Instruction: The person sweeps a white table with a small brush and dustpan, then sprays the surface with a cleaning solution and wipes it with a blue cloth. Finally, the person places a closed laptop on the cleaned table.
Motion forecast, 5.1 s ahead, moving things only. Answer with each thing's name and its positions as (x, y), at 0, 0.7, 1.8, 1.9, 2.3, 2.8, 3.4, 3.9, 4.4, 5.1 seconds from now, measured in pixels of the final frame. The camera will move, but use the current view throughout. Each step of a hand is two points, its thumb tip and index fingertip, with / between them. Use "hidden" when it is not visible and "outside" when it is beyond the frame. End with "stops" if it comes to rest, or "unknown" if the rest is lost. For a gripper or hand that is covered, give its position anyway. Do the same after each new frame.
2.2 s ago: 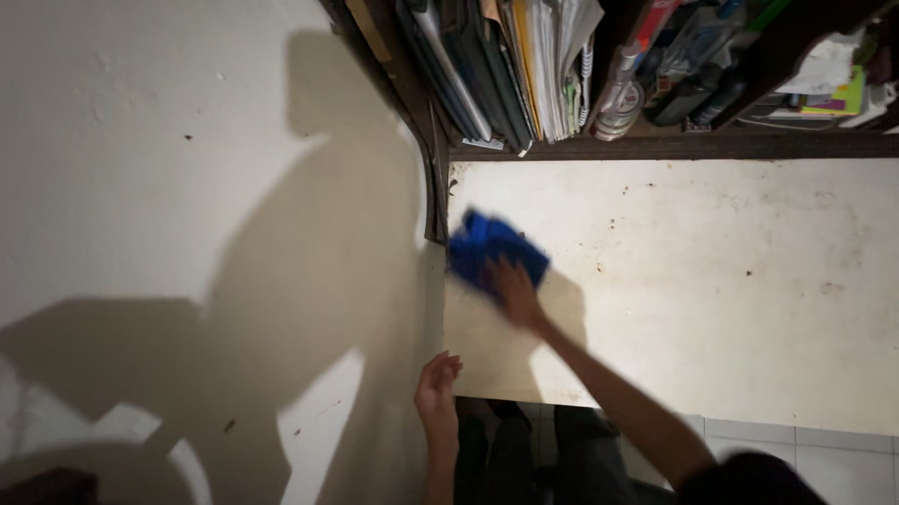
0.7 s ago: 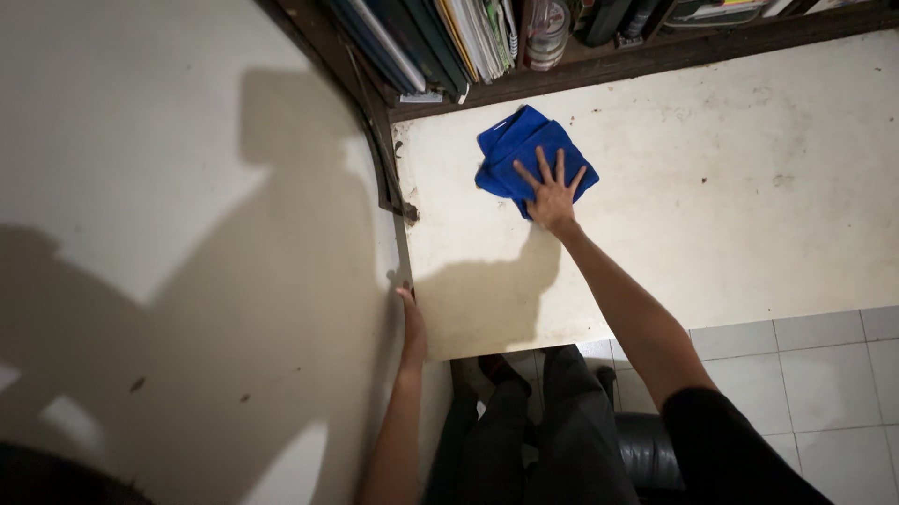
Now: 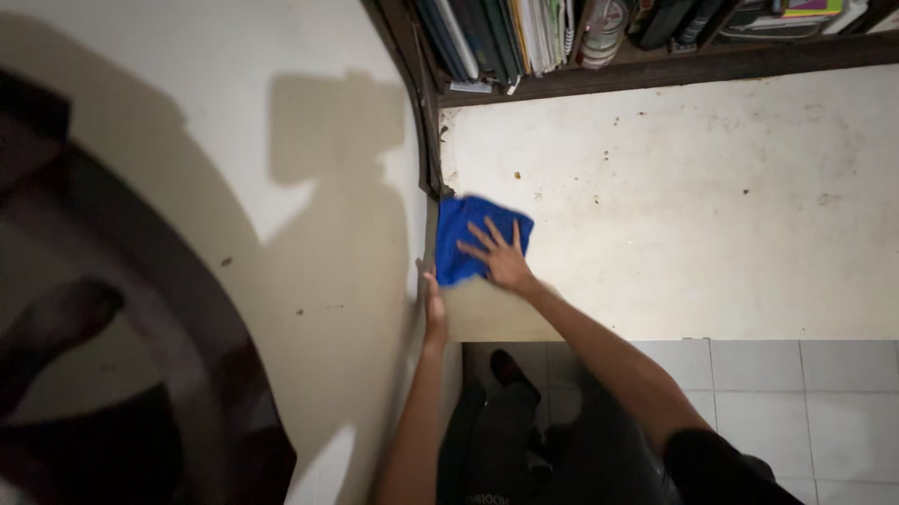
blue cloth: (480, 238) (499, 309) (535, 312) (535, 305) (535, 212) (535, 122) (558, 220) (583, 270) (588, 122) (604, 331)
left hand: (426, 279)/(435, 261) (458, 309)/(447, 290) (475, 276)/(466, 258) (476, 275)/(468, 257) (477, 271)/(471, 256) (479, 264)/(473, 249) (490, 268)/(486, 254) (511, 268)/(510, 255) (524, 257)/(519, 244) (535, 275)/(535, 264)
right hand: (481, 276)/(456, 245) (527, 329)/(495, 308) (561, 346)/(544, 317) (542, 348)/(531, 303) (537, 239)/(527, 192) (527, 141)/(532, 99) (570, 250)/(562, 217) (594, 293)/(585, 263) (590, 138)/(587, 108) (615, 358)/(606, 323)

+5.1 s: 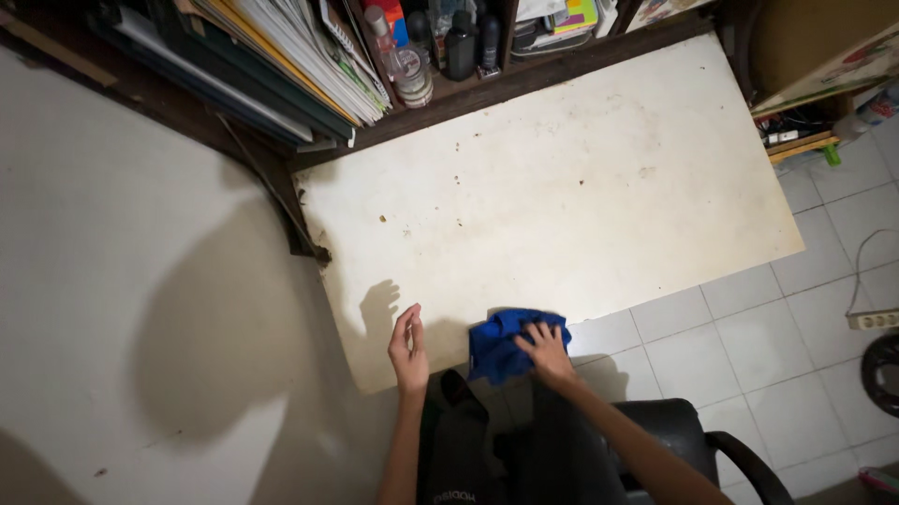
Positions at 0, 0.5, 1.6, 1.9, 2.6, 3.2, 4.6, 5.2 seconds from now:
blue cloth: (515, 344) (511, 175) (571, 306) (694, 246) (686, 263) (605, 279) (618, 109) (740, 176)
left hand: (416, 318)/(416, 307) (421, 310)/(422, 296) (507, 287)/(510, 278) (528, 291)/(529, 280) (585, 256)/(584, 247) (617, 226)/(613, 215) (472, 181)/(472, 176) (487, 192)/(489, 185)
right hand: (531, 367)/(515, 337) (516, 194)/(510, 162) (577, 327)/(573, 300) (688, 266)/(718, 242) (698, 269)/(707, 270) (617, 271)/(619, 246) (618, 136)/(624, 112) (724, 198)/(759, 180)

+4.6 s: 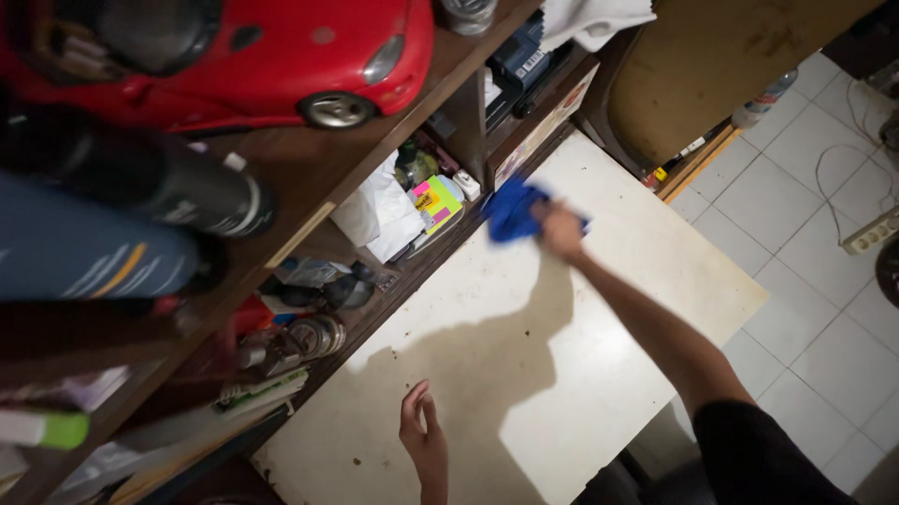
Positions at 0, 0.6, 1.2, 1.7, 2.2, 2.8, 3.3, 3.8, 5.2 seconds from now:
blue cloth: (528, 212) (671, 230) (613, 177) (681, 241) (701, 294) (474, 410) outside outside (479, 460)
left hand: (426, 398)/(425, 386) (446, 396)/(445, 383) (509, 398)/(506, 386) (567, 450)/(562, 438) outside/(537, 500) outside outside outside outside
right hand: (542, 235)/(536, 212) (668, 255)/(691, 230) (632, 193)/(626, 170) (700, 251)/(692, 230) (717, 321)/(714, 294) (479, 470)/(466, 462) outside (391, 500)/(370, 499) (499, 430)/(481, 424)

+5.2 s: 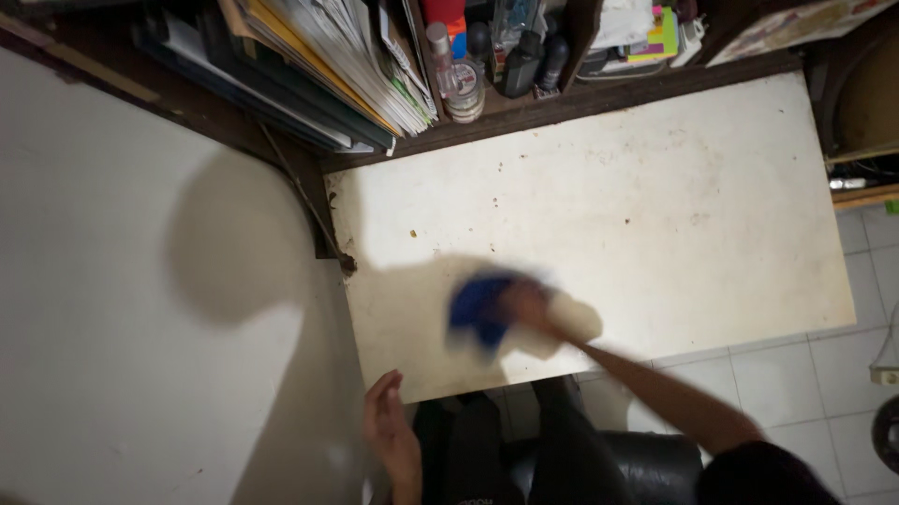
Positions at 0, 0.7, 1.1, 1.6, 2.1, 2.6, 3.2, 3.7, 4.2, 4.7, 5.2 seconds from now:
blue cloth: (492, 307) (590, 246) (615, 174) (789, 317) (749, 293) (790, 332) (838, 330) (801, 310) (813, 337) (802, 290) (690, 317)
left hand: (389, 389)/(391, 375) (453, 363)/(453, 350) (574, 314)/(569, 306) (565, 329)/(560, 319) (684, 304)/(673, 274) (767, 344)/(747, 289) (676, 310)/(735, 289) (704, 320)/(683, 284) (699, 337)/(683, 289) (651, 284)/(623, 254) (595, 289)/(649, 265)
right hand: (525, 292)/(511, 280) (604, 255)/(593, 244) (630, 185)/(633, 157) (787, 348)/(808, 313) (788, 323)/(755, 297) (836, 350)/(793, 314) (805, 441)/(860, 375) outside outside outside (828, 323)/(809, 285)

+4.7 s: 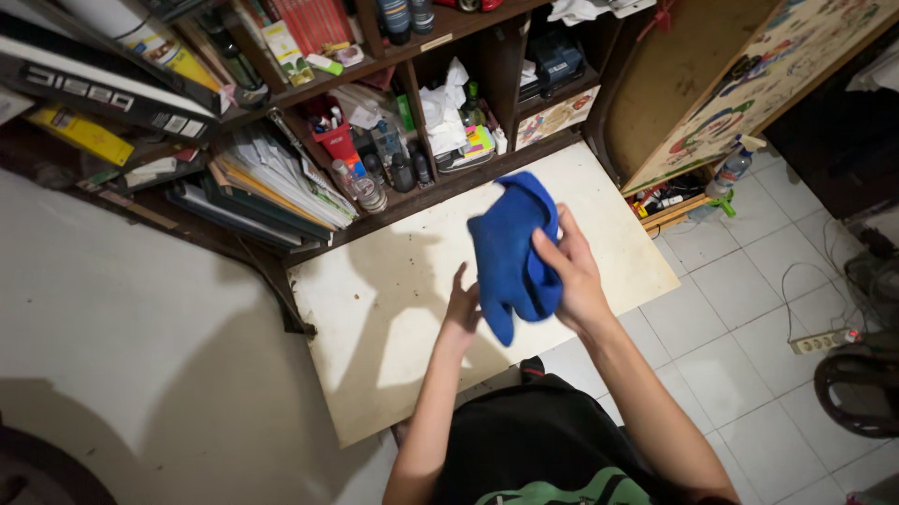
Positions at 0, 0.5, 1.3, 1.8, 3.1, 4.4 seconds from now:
blue cloth: (514, 257) (459, 282) (555, 264) (623, 258) (598, 257) (519, 170)
left hand: (478, 281)/(468, 268) (421, 282)/(462, 265) (549, 285)/(527, 256) (601, 282)/(605, 291) (676, 352)/(658, 350) (643, 397)/(629, 395)
right hand: (539, 232)/(535, 214) (481, 259)/(478, 245) (578, 264)/(566, 257) (646, 236)/(633, 241) (625, 238)/(608, 259) (534, 195)/(522, 184)

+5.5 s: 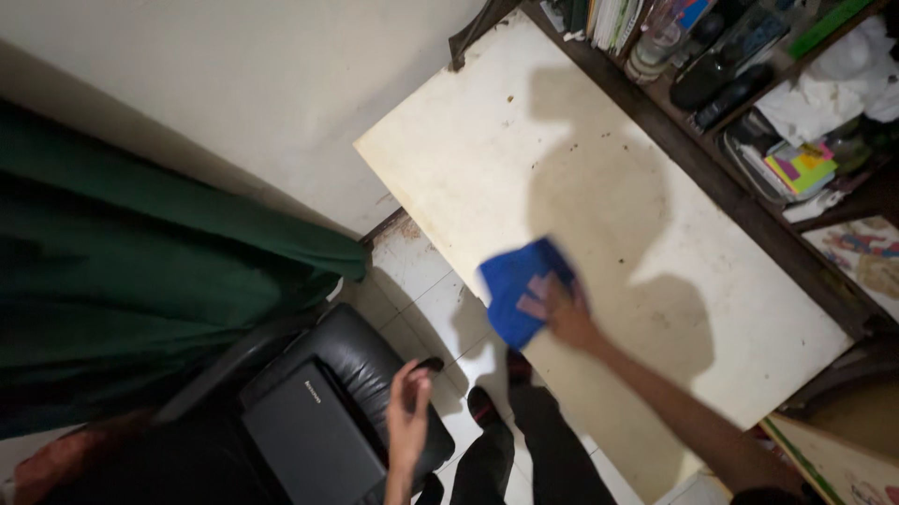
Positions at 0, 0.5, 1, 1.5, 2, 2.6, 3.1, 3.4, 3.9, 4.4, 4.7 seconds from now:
blue cloth: (530, 290) (502, 308) (503, 185) (539, 86) (529, 33) (415, 82) (513, 21) (511, 21) (514, 8) (382, 138) (384, 145)
left hand: (426, 382)/(418, 363) (476, 296)/(466, 280) (457, 258)/(450, 245) (421, 224)/(416, 214) (389, 219)/(384, 210) (366, 227)/(361, 216) (373, 230)/(369, 220) (381, 234)/(377, 224) (384, 264)/(380, 257) (384, 303)/(379, 293) (361, 326)/(356, 317)
right hand: (550, 312)/(527, 295) (527, 314)/(509, 295) (515, 229)/(511, 206) (507, 135)/(507, 107) (509, 79)/(515, 58) (418, 127)/(406, 101) (492, 67)/(498, 49) (486, 73)/(491, 49) (492, 54)/(502, 39) (409, 156)/(387, 142) (400, 184)/(387, 165)

